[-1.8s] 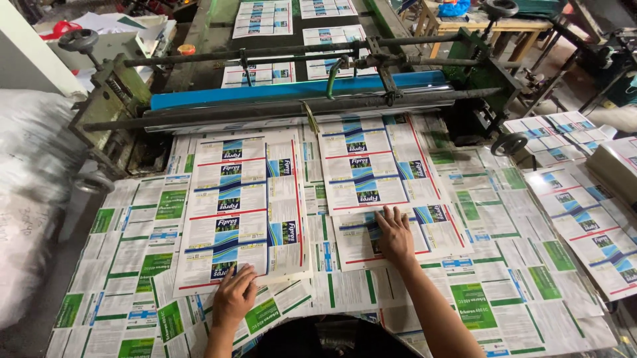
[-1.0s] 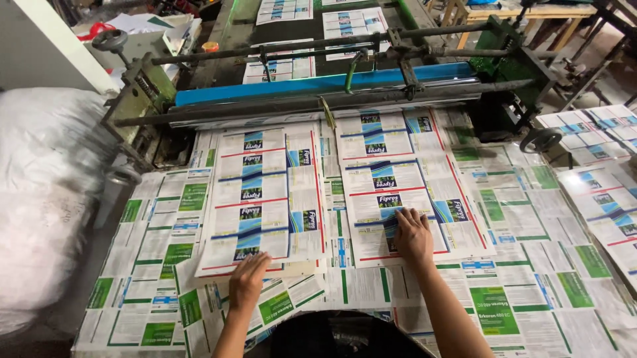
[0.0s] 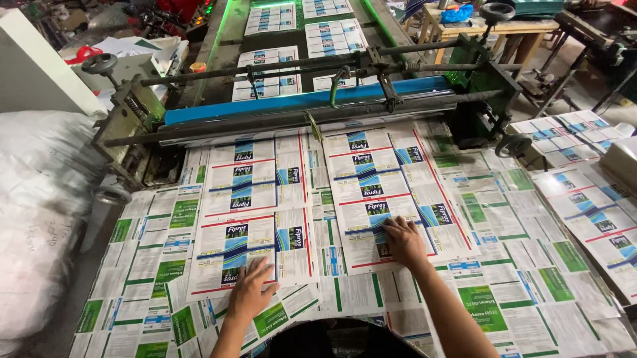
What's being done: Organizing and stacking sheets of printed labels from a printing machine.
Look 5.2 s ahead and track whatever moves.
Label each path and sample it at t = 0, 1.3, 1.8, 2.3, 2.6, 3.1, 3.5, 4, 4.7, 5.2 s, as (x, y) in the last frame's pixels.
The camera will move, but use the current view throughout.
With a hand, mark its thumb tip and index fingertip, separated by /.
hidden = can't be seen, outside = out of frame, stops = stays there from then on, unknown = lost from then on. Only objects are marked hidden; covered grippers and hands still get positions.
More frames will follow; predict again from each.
Fipros label sheet: (391, 194) (362, 199) (371, 172) (367, 150) (357, 135) (357, 135) (357, 135) (357, 135) (357, 135) hidden
Fipros label sheet: (251, 244) (244, 215) (251, 204) (254, 197) (253, 188) (249, 195) (250, 177) (239, 156) stops
left hand: (277, 284)/(272, 264) (264, 277)/(259, 273) (265, 278)/(260, 276) (263, 279)/(262, 271) (244, 259)/(247, 254) (260, 272)/(265, 265) (257, 242)/(263, 236) (274, 280)/(271, 260) (266, 286)/(260, 267) (263, 283)/(259, 265)
right hand: (386, 237)/(385, 225) (404, 235)/(398, 235) (393, 245)/(382, 234) (388, 234)/(382, 213) (388, 228)/(386, 215) (388, 230)/(387, 217) (388, 230)/(386, 219) (387, 247)/(385, 227) (394, 242)/(392, 238) (395, 258)/(382, 249)

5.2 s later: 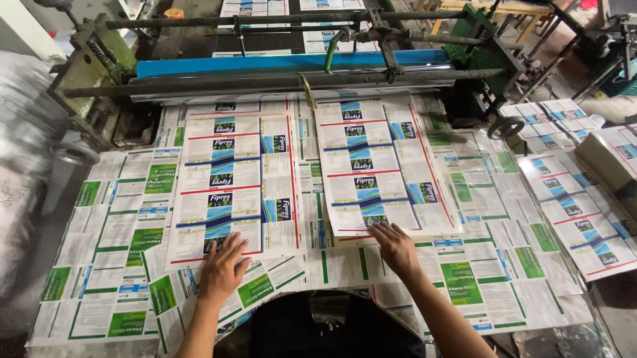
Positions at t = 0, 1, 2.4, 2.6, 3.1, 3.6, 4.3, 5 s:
Fipros label sheet: (383, 167) (379, 144) (362, 101) (362, 101) hidden hidden hidden hidden
thin bunch of Fipros label sheets: hidden (393, 221) (380, 171) (379, 163) (324, 182) (246, 182) (244, 157) (244, 127)
left hand: (250, 258)/(246, 240) (248, 257)/(244, 241) (347, 228)/(333, 216) (347, 223)/(331, 208) (268, 257)/(258, 236) (274, 261)/(270, 240) (248, 213)/(254, 204) (259, 266)/(248, 236)
right hand: (385, 236)/(372, 227) (371, 207)/(361, 194) (445, 228)/(455, 230) (436, 236)/(458, 222) (396, 252)/(384, 242) (316, 244)/(302, 229) (389, 252)/(393, 235) (388, 243)/(388, 220)

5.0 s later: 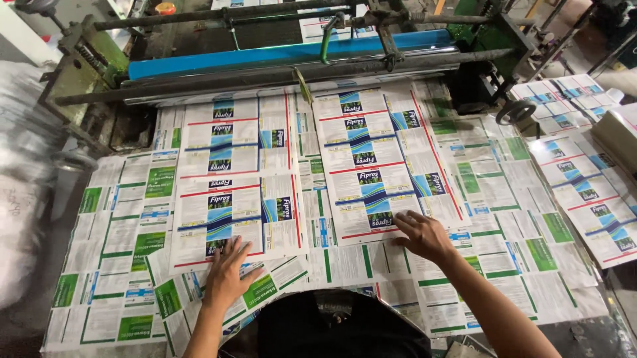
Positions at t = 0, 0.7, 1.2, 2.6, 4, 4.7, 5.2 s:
Fipros label sheet: (384, 161) (382, 165) (381, 150) (369, 130) hidden hidden hidden
Fipros label sheet: (237, 214) (237, 214) (237, 214) (251, 208) hidden hidden hidden
Fipros label sheet: hidden hidden hidden hidden (245, 208) (245, 181) (244, 154)
left hand: (262, 269)/(250, 240) (256, 262)/(248, 244) (261, 276)/(247, 247) (257, 289)/(251, 266) (242, 294)/(244, 287) (244, 249)/(251, 243) (246, 211)/(252, 201)
right hand: (393, 240)/(393, 217) (399, 222)/(388, 210) (419, 202)/(409, 202) (376, 206)/(375, 186) (371, 205)/(371, 192) (380, 200)/(378, 186) (382, 196)/(381, 185)

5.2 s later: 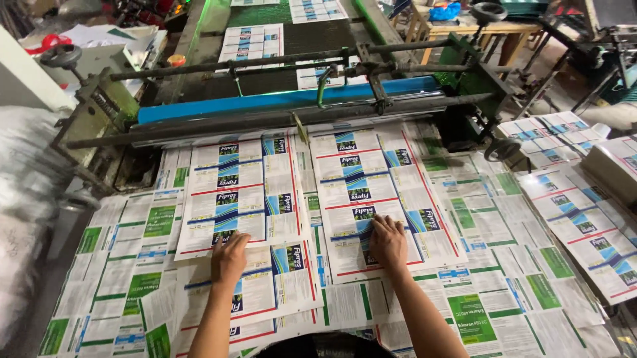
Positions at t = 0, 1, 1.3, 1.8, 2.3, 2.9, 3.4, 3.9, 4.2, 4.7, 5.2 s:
Fipros label sheet: (242, 191) (242, 163) (242, 163) hidden hidden hidden hidden hidden hidden hidden hidden
Fipros label sheet: (380, 199) (369, 197) (357, 208) (354, 208) (353, 212) (356, 190) (353, 172) (344, 151) stops
Fipros label sheet: (251, 281) (251, 281) (251, 281) (251, 281) (251, 281) (240, 240) (245, 235) (236, 236) (235, 217) (234, 193) (259, 177)
left hand: (242, 247)/(249, 236) (267, 326)/(257, 294) (269, 324)/(257, 294) (270, 324)/(258, 294) (265, 320)/(257, 296) (257, 314)/(251, 308) (251, 315)/(251, 310) (235, 308)/(241, 299) (240, 284)/(247, 274) (240, 249)/(244, 243) (262, 305)/(260, 287)
right hand: (375, 230)/(373, 219) (376, 282)/(373, 261) (376, 273)/(375, 257) (379, 263)/(369, 251) (391, 253)/(379, 249) (375, 250)/(361, 239) (374, 238)/(367, 218) (372, 238)/(370, 224) (373, 236)/(372, 223) (369, 236)/(368, 226) (373, 260)/(371, 244)

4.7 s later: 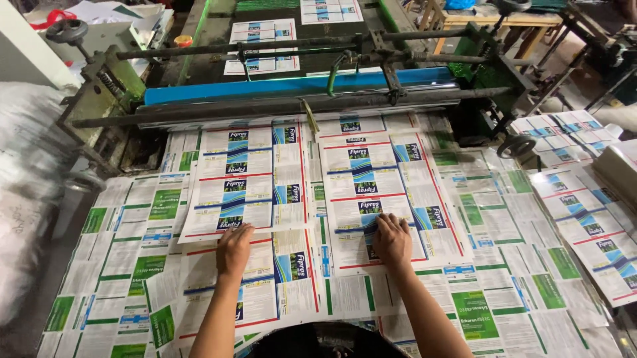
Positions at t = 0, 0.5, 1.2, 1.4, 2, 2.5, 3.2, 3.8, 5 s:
Fipros label sheet: (249, 179) (278, 165) (278, 165) (278, 165) hidden hidden hidden hidden hidden
Fipros label sheet: (389, 199) (389, 199) (389, 199) (389, 199) (377, 193) (373, 194) (375, 189) (383, 196) (377, 148)
Fipros label sheet: (255, 278) (255, 278) (255, 278) (255, 278) (255, 278) (255, 278) (240, 241) (248, 246) (253, 249)
left hand: (246, 233)/(251, 227) (266, 288)/(264, 270) (267, 317)/(259, 284) (272, 312)/(261, 281) (276, 314)/(264, 283) (276, 314)/(264, 283) (329, 276)/(320, 256) (306, 317)/(296, 287) (242, 307)/(250, 293)
right hand: (378, 227)/(378, 217) (381, 251)/(379, 235) (380, 286)/(380, 254) (381, 284)/(380, 253) (381, 258)/(378, 246) (379, 253)/(369, 243) (372, 259)/(365, 249) (409, 248)/(395, 239) (378, 233)/(374, 212)

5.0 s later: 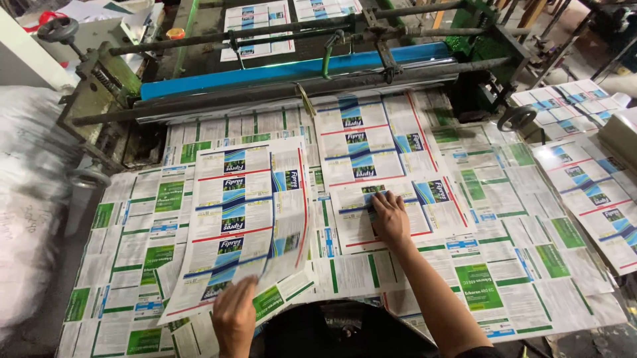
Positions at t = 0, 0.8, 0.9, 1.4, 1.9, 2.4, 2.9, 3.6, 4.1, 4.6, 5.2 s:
Fipros label sheet: (244, 227) (246, 171) (245, 165) (251, 146) (251, 146) (251, 146) hidden hidden hidden hidden hidden
thin stack of Fipros label sheets: (400, 212) (400, 212) (400, 212) (400, 212) (381, 177) (384, 184) (351, 205) (349, 213) (336, 209) (338, 206) (250, 225)
thin stack of Fipros label sheets: hidden hidden hidden hidden hidden hidden hidden hidden hidden (387, 273) (406, 199)
left hand: (246, 291)/(253, 278) (265, 233)/(272, 221) (263, 224)/(271, 214) (316, 244)/(310, 228) (346, 244)/(330, 233) (339, 236)/(335, 235) (314, 271)/(308, 267) (312, 276)/(310, 271) (302, 271)/(300, 261) (317, 277)/(299, 255) (194, 304)/(182, 284)
right hand: (377, 215)/(373, 194) (378, 206)/(373, 195) (377, 206)/(373, 195) (378, 206)/(374, 196) (462, 217)/(479, 214) (447, 225)/(465, 228) (433, 251)/(445, 251) (448, 255)/(457, 252) (445, 254)/(448, 246) (449, 253)/(454, 244) (489, 257)/(497, 244)

